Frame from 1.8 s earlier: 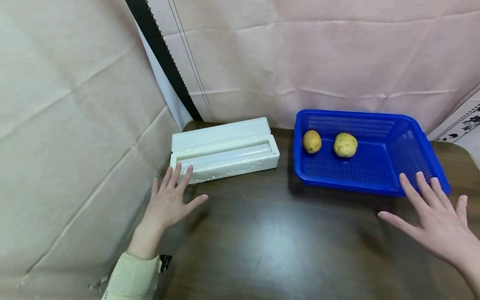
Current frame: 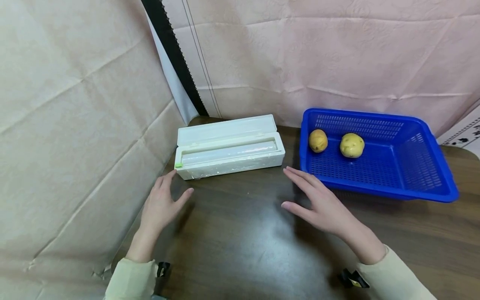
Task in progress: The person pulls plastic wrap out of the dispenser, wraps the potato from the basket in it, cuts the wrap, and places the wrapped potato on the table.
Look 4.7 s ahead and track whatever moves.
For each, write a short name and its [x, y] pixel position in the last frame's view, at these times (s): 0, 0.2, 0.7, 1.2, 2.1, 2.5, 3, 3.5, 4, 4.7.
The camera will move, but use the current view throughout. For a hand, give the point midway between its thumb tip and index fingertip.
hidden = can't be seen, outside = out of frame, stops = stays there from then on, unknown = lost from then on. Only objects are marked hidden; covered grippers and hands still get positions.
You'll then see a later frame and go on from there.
clear plastic wrap: [233, 167] [233, 167] [233, 167] [233, 167] [232, 166] [232, 166] [232, 165] [230, 158] [228, 151] [227, 144]
left hand: [181, 181] [182, 180] [187, 179] [188, 177] [190, 172] [191, 171] [190, 170] [186, 162] [183, 151] [178, 140]
right hand: [282, 187] [272, 187] [263, 178] [268, 168] [270, 160] [269, 160] [266, 160] [265, 153] [264, 143] [267, 134]

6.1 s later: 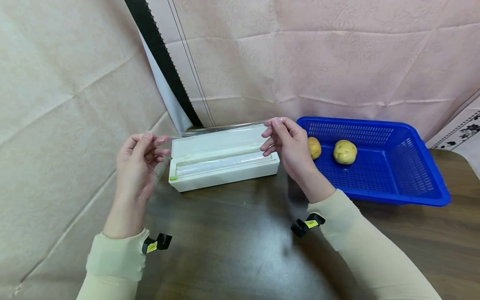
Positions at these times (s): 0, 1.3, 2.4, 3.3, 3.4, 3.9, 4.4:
clear plastic wrap: [218, 145] [221, 147] [237, 193] [239, 212] [240, 213] [239, 221] [236, 225]
left hand: [151, 135] [136, 137] [191, 203] [196, 243] [193, 247] [186, 268] [179, 282]
right hand: [267, 122] [281, 122] [285, 186] [288, 237] [288, 241] [292, 254] [293, 264]

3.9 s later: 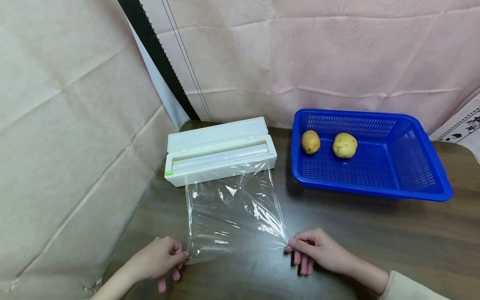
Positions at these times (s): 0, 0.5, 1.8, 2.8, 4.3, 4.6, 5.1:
left hand: [181, 263] [174, 276] [180, 261] [194, 228] [194, 236] stops
right hand: [287, 249] [288, 259] [290, 261] [278, 232] [283, 236] [288, 230] [298, 179]

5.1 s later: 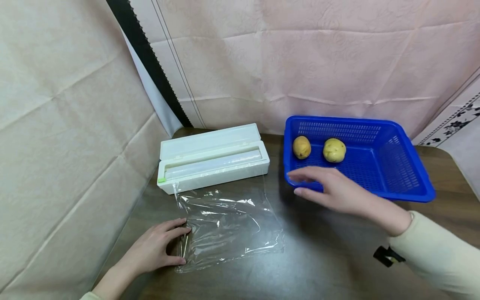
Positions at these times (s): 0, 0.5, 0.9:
right hand: [291, 184] [300, 145] [306, 137]

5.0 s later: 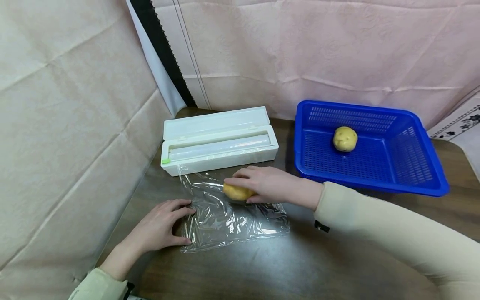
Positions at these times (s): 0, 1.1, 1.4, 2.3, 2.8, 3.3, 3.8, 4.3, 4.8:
clear plastic wrap: [232, 208] [232, 208] [232, 208] [232, 208] [230, 208] [229, 207] [230, 203] [229, 196] [228, 191]
oblong golden-brown potato: [239, 190] [226, 201] stops
left hand: [192, 226] [190, 225] [190, 224] [182, 210] [193, 221] [198, 249] [199, 240] [197, 228] [191, 216]
right hand: [235, 192] [221, 206] [222, 204] [258, 220] [264, 231] [270, 235] [270, 230] [269, 222] [267, 210]

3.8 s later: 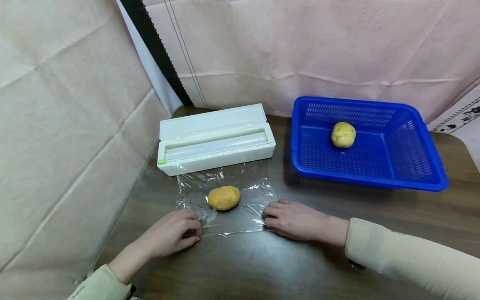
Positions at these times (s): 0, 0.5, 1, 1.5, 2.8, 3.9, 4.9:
clear plastic wrap: [227, 202] [224, 195] [223, 191] [222, 188] [222, 187] [222, 186] [224, 181]
oblong golden-brown potato: [224, 197] [224, 197] [224, 197] [224, 197] [221, 192] [221, 191] [221, 186]
left hand: [196, 239] [194, 228] [188, 216] [186, 205] [188, 196] [192, 188] [217, 192]
right hand: [267, 228] [266, 221] [263, 208] [258, 194] [256, 176] [255, 180] [244, 178]

